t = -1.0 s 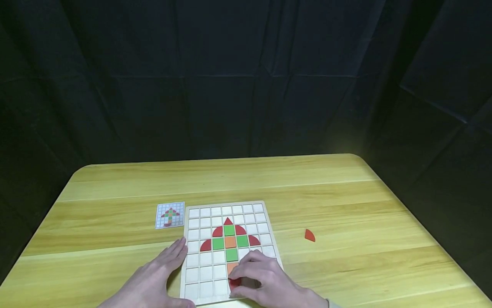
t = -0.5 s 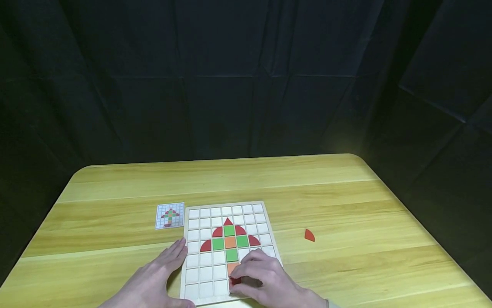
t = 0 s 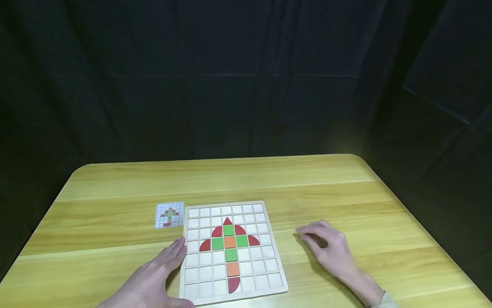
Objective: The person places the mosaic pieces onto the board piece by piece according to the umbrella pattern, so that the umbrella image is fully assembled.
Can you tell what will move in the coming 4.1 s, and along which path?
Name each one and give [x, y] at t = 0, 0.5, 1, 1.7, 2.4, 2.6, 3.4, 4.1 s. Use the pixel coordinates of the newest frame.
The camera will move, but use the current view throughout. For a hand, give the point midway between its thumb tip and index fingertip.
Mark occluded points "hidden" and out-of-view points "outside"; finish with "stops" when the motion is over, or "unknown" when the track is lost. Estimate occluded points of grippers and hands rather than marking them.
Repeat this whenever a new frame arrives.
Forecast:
red quarter-circle mosaic piece: [307, 235] [306, 234] [307, 237] [299, 226] [282, 224] [261, 237] [220, 287] [220, 286]
right hand: [305, 231] [313, 233] [317, 240] [308, 226] [289, 225] [271, 236] [230, 283] [231, 280]

